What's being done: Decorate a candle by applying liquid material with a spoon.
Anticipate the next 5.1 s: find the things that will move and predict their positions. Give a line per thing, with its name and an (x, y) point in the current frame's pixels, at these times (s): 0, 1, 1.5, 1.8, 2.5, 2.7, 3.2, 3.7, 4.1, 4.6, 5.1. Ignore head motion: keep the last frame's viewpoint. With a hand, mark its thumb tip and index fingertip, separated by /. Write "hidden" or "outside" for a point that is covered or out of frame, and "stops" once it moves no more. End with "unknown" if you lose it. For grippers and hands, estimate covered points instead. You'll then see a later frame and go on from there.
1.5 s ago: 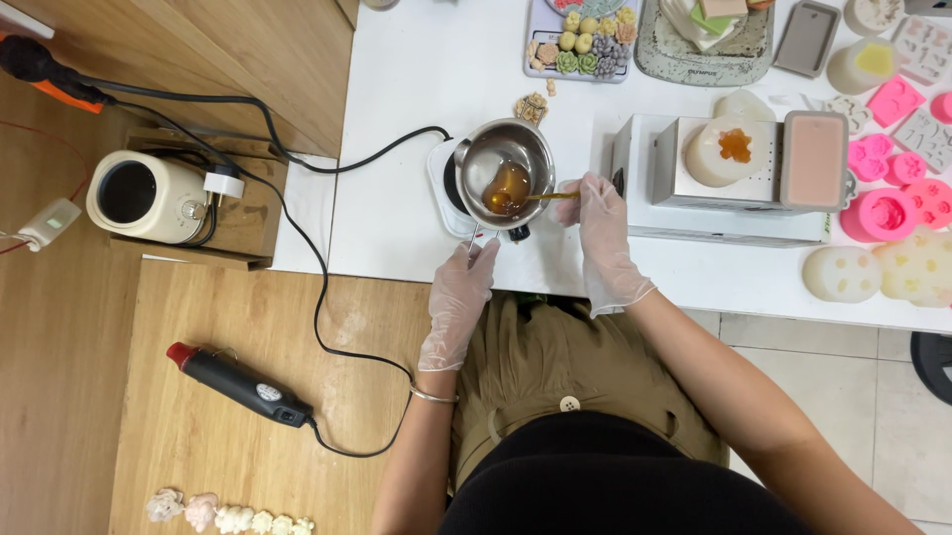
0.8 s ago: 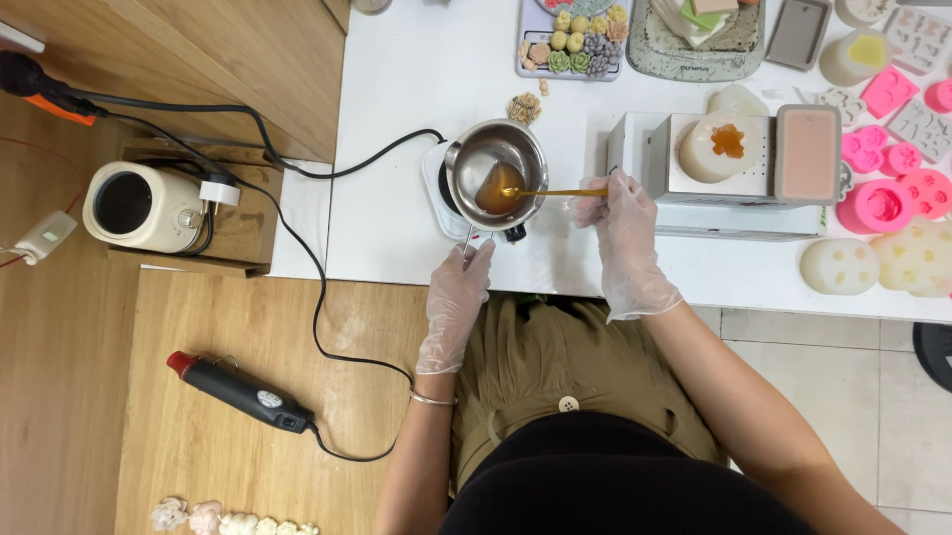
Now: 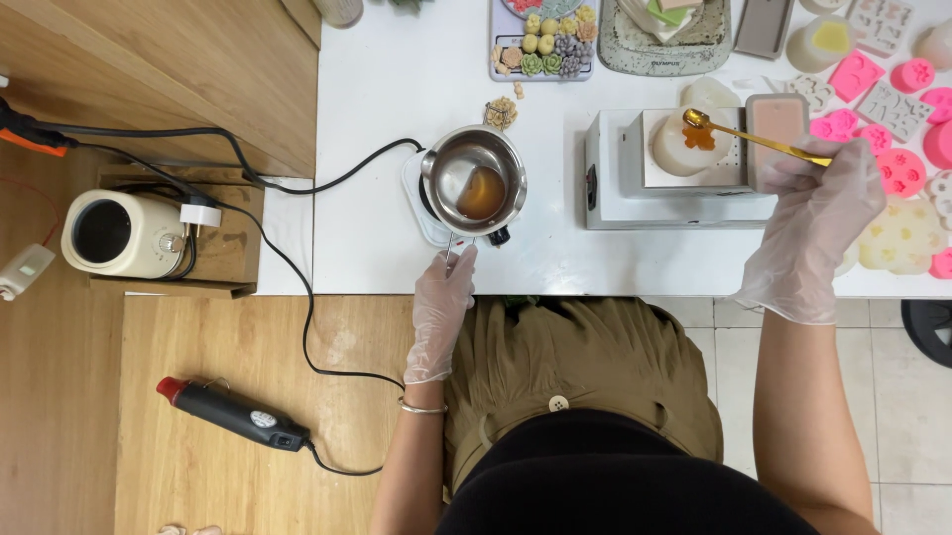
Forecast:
long gold spoon: (756, 140) (737, 134) (516, 196) (520, 194) (542, 183) (587, 166) (753, 138) (761, 146) (767, 132) (745, 131) (533, 192)
right hand: (864, 148)/(821, 152) (792, 165)/(776, 177) (559, 175)/(541, 187) (560, 169)/(541, 187) (606, 159)/(580, 173) (665, 144)/(635, 162) (852, 144)/(813, 148) (868, 132)/(812, 147) (865, 113)/(815, 139) (889, 122)/(821, 150) (581, 168)/(558, 185)

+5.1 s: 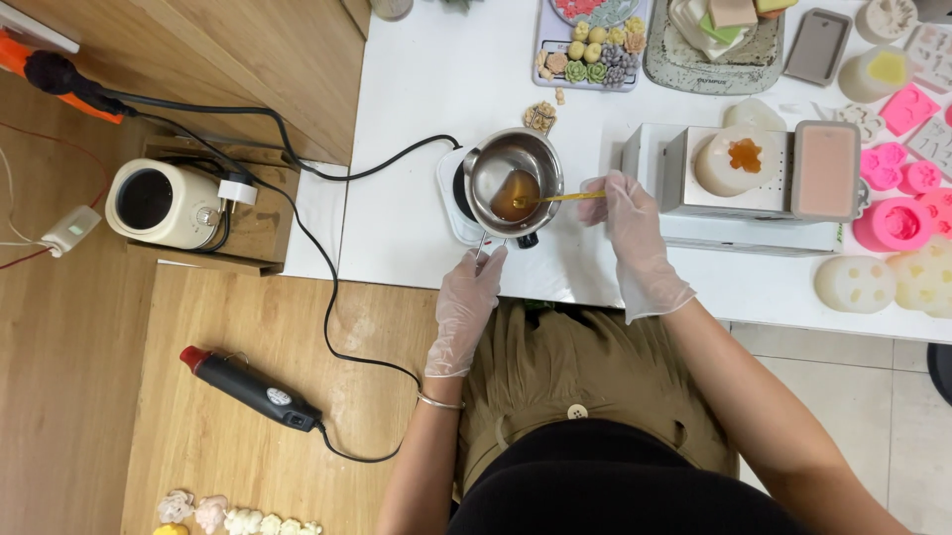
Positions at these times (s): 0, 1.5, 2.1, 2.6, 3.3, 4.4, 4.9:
long gold spoon: (565, 198) (687, 170) (814, 173) (821, 164) (802, 163) (554, 202) (602, 194)
right hand: (616, 178)/(591, 192) (783, 157)/(746, 170) (935, 173)/(878, 185) (938, 151)/(876, 167) (938, 180)/(872, 192) (611, 180)/(585, 195) (674, 175)/(644, 189)

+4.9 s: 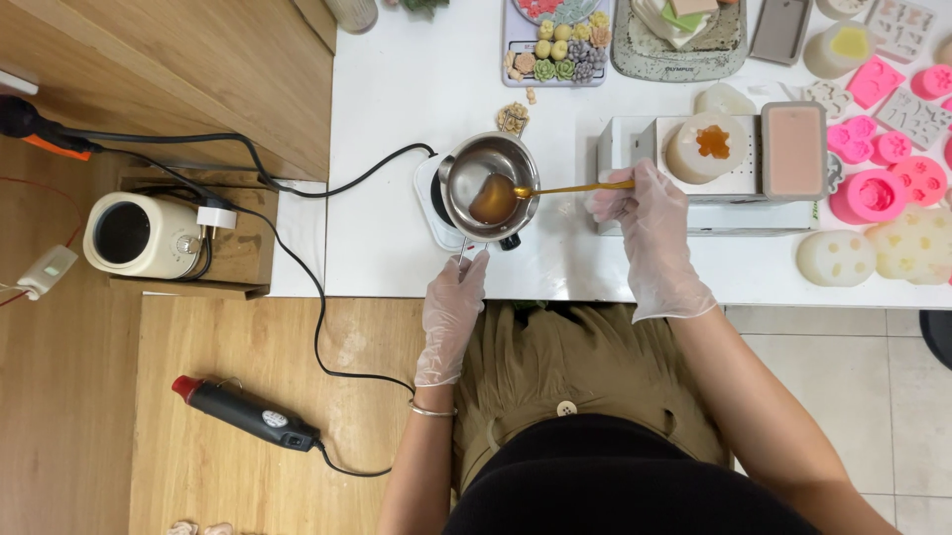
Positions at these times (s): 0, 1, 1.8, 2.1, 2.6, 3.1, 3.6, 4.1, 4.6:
long gold spoon: (576, 189) (774, 156) (795, 152) (786, 152) (548, 195) (532, 200) (547, 195) (602, 182) (765, 144)
right hand: (644, 164)/(616, 180) (889, 149)/(836, 156) (922, 149)/(853, 158) (915, 157)/(839, 166) (600, 173)/(576, 189) (577, 175)/(556, 191) (604, 168)/(577, 185) (677, 158)/(646, 173) (877, 133)/(826, 149)

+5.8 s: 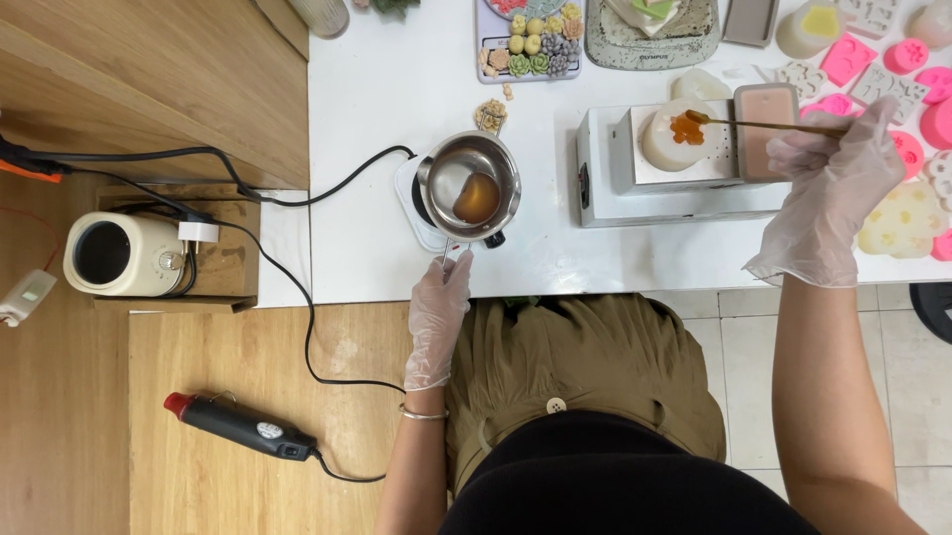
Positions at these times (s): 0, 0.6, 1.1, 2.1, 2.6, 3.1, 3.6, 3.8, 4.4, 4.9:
long gold spoon: (765, 126) (625, 147) (510, 194) (581, 167) (744, 138) (756, 128) (771, 124) (773, 136) (533, 188) (509, 199)
right hand: (893, 106)/(824, 124) (717, 123)/(689, 139) (554, 165)/(537, 183) (657, 135)/(629, 153) (845, 128)/(803, 137) (874, 109)/(820, 121) (894, 111)/(842, 130) (893, 124)/(841, 146) (594, 170)/(567, 179) (555, 176)/(535, 190)

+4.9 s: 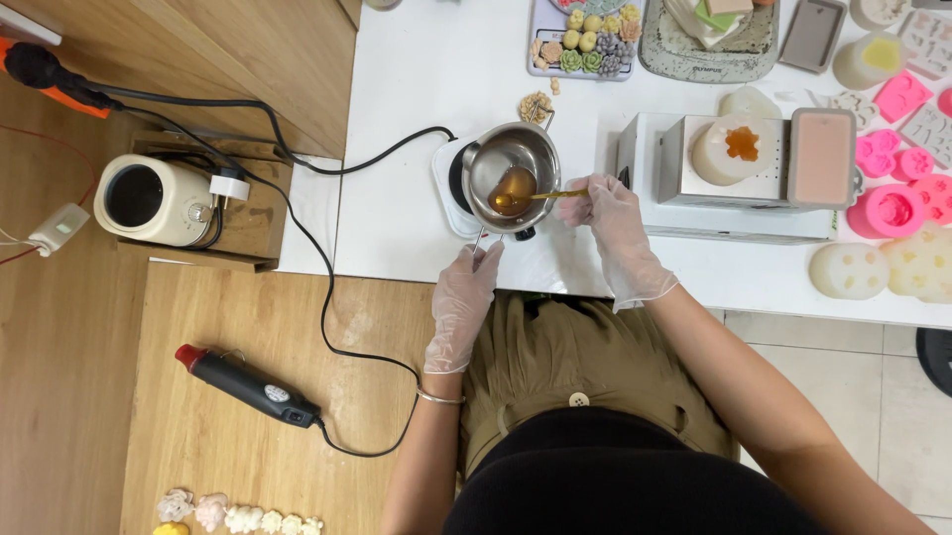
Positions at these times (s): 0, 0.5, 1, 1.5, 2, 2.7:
long gold spoon: (547, 195) (560, 189) (705, 157) (804, 156) (807, 161) (797, 165)
right hand: (597, 177)/(575, 188) (621, 175)/(596, 183) (790, 158)/(761, 162) (897, 173)/(860, 171) (910, 176)/(877, 174) (871, 198)/(840, 197)

